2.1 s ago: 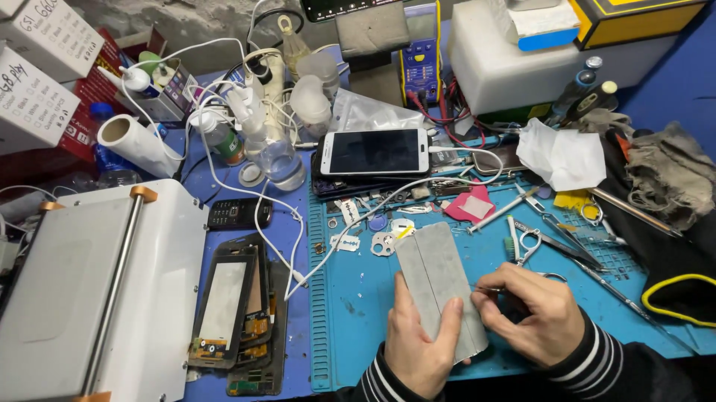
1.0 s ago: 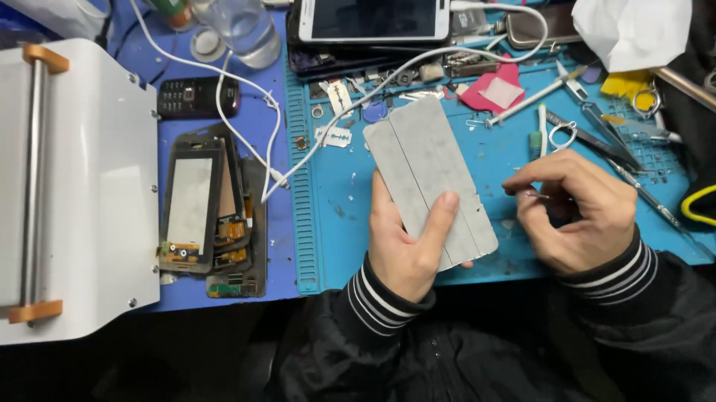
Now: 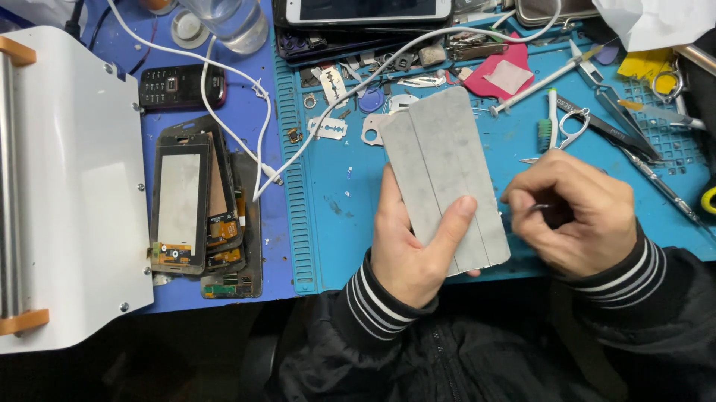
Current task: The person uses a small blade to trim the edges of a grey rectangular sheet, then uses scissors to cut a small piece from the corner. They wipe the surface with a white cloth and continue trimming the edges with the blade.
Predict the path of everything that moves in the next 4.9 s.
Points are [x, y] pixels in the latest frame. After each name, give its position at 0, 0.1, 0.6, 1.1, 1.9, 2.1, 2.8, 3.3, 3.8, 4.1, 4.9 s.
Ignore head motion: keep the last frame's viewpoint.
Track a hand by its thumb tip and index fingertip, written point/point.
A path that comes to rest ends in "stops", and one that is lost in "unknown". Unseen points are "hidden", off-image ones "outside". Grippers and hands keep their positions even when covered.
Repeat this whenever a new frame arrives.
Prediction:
grey rectangular sheet: [444, 183] [437, 181] [435, 181] [442, 189] [435, 187] [434, 185] [430, 184] [433, 184] [420, 178] [415, 173] [422, 177]
small metal craft knife: [541, 208] [557, 207] [543, 229] [528, 222] [531, 229] [518, 230] [533, 214] [535, 261] [540, 241] [543, 229] [484, 197]
left hand: [471, 202]/[440, 157] [462, 196]/[435, 153] [458, 197]/[433, 155] [467, 207]/[441, 169] [457, 203]/[430, 159] [455, 201]/[429, 161] [451, 198]/[426, 154] [456, 200]/[429, 157] [437, 188]/[411, 147] [436, 187]/[408, 149] [442, 191]/[417, 146]
right hand: [518, 189]/[516, 202] [520, 182]/[516, 187] [508, 193]/[500, 187] [500, 203]/[500, 215] [495, 207]/[495, 204] [493, 205]/[499, 214] [505, 192]/[500, 191] [494, 214]/[497, 203] [534, 197]/[540, 199] [505, 182]/[539, 158] [528, 175]/[483, 180]

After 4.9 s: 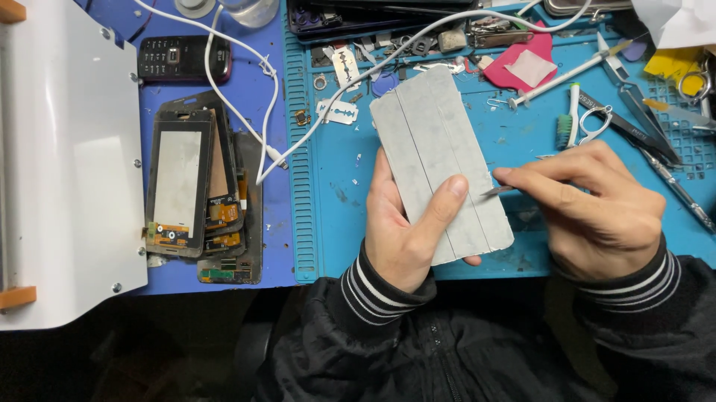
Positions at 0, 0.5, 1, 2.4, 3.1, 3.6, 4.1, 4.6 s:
grey rectangular sheet: [442, 166] [444, 165] [441, 165] [468, 180] [544, 238] [480, 217] [454, 233] [479, 230]
small metal craft knife: [503, 190] [504, 188] [508, 190] [558, 214] [661, 162] [691, 95] [670, 108] [660, 110]
left hand: [464, 182]/[437, 134] [466, 183]/[440, 135] [469, 186]/[437, 131] [493, 210]/[469, 145] [551, 271]/[522, 240] [498, 247]/[481, 187] [463, 255]/[435, 186] [496, 245]/[460, 200]
right hand: [552, 169]/[504, 172] [570, 171]/[517, 164] [564, 180]/[507, 172] [541, 196]/[526, 209] [591, 143]/[585, 161] [675, 104]/[688, 64] [687, 110]/[677, 92] [683, 120]/[687, 104]

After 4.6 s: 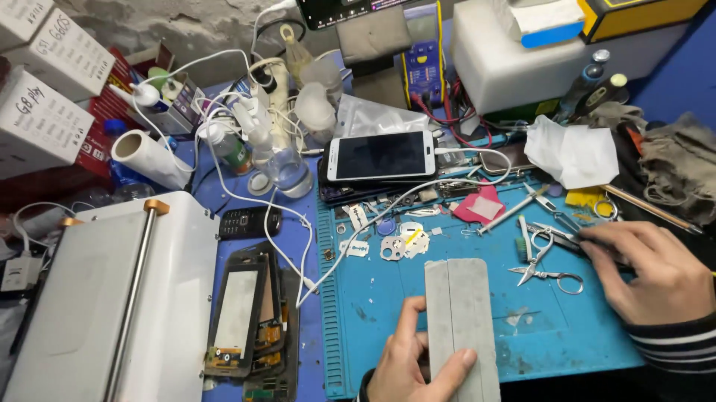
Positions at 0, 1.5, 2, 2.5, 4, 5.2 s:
grey rectangular sheet: [461, 335] [446, 349] [445, 357] [462, 365] [474, 370] [469, 359]
small metal craft knife: [568, 236] [577, 252] stops
small folding scissors: [541, 268] [540, 295] [549, 311] [501, 296] [494, 306] [522, 256]
left hand: [472, 345]/[444, 312] [448, 346]/[427, 276] [444, 346]/[426, 283] [466, 358]/[455, 296] [478, 369]/[464, 310] [471, 355]/[447, 295]
right hand: [586, 241]/[584, 231] [567, 286]/[543, 278] [555, 318]/[537, 303] [518, 326]/[500, 282] [516, 331]/[500, 296] [550, 291]/[522, 243]

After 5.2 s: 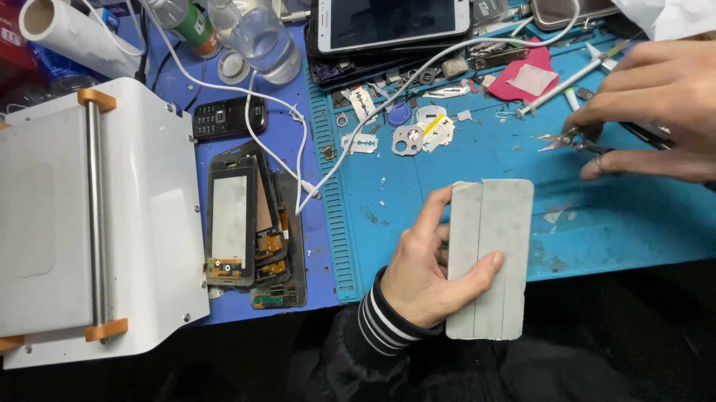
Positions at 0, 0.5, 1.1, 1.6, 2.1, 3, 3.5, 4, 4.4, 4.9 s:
grey rectangular sheet: [489, 259] [481, 250] [469, 251] [469, 251] [469, 251] [474, 249] [473, 249] [477, 246] stops
small folding scissors: [573, 141] [594, 109] stops
flat silver pry tool with holes: [407, 140] [407, 140] [407, 140] [407, 140] [446, 160] [540, 211] [514, 203] [512, 205] [468, 227] [460, 248]
left hand: [499, 260]/[472, 193] [487, 247]/[442, 163] [454, 309]/[409, 229] [454, 278]/[455, 259] [441, 271]/[443, 252] [476, 294]/[485, 277] [465, 273]/[475, 264] [465, 275]/[474, 270] [453, 280]/[471, 273] [451, 285]/[468, 284]
right hand: [594, 183]/[569, 125] [615, 123]/[612, 82] outside [420, 166]/[414, 144] [414, 126]/[419, 138] [566, 212]/[547, 209] [535, 222]/[523, 204] [533, 226]/[515, 208] [511, 254]/[478, 233] [501, 271]/[466, 246]

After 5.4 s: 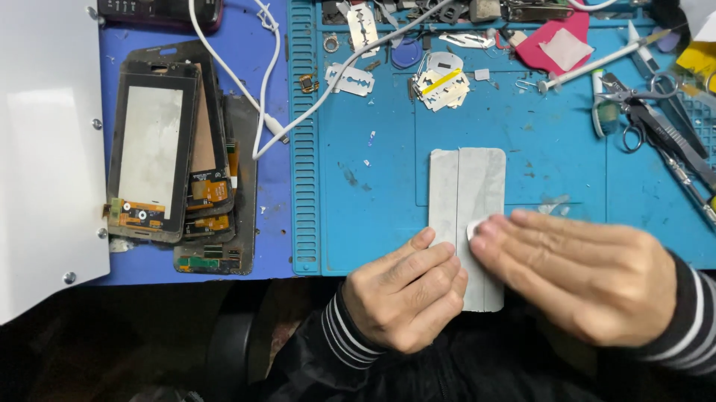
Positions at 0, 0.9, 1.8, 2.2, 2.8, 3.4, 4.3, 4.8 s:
grey rectangular sheet: [467, 228] [468, 231] [471, 234] [473, 233] [470, 239] [482, 239] [518, 229] [513, 232]
flat silver pry tool with holes: [475, 231] [469, 244] [456, 239] [454, 216] [461, 150] [498, 198] [485, 225] [485, 196]
left hand: [460, 274]/[457, 286] [462, 281]/[459, 286] [459, 281]/[458, 290] [461, 286]/[460, 291] [454, 284]/[455, 304] [502, 314]/[498, 313] [524, 308]/[530, 305] [519, 307]/[526, 304]
right hand: [524, 264]/[484, 227] [519, 271]/[481, 230] [496, 259]/[466, 226] [489, 254]/[459, 217] [486, 216]/[455, 184] [546, 248]/[502, 205] [527, 264]/[483, 224] [520, 240]/[485, 201]

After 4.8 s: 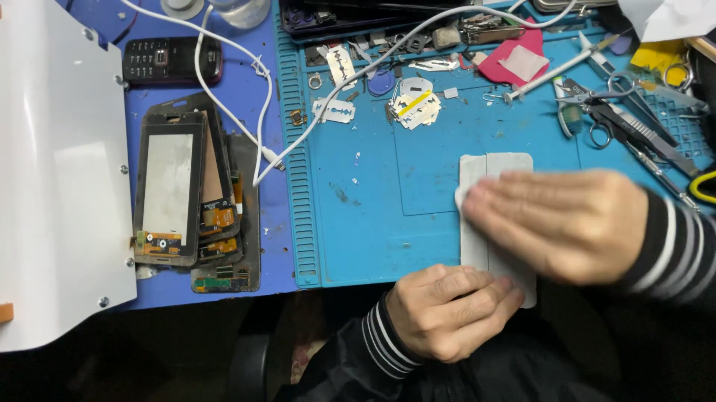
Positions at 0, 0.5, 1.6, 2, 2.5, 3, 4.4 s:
grey rectangular sheet: [497, 230] [496, 230] [499, 216] [493, 235] [508, 232] [517, 232] [502, 223]
flat silver pry tool with holes: [463, 198] [470, 195] [471, 222] [481, 176] [488, 168] [487, 170] [467, 191]
left hand: [507, 299]/[518, 297] [508, 297]/[517, 293] [510, 292]/[520, 288] [484, 277]/[487, 273] [517, 276]/[525, 285] [528, 285]/[539, 289] [512, 288]/[519, 291]
right hand: [503, 236]/[468, 204] [506, 230]/[472, 199] [513, 250]/[475, 212] [498, 232]/[477, 199] [507, 226]/[482, 195] [513, 227]/[482, 195] [505, 224]/[471, 191]

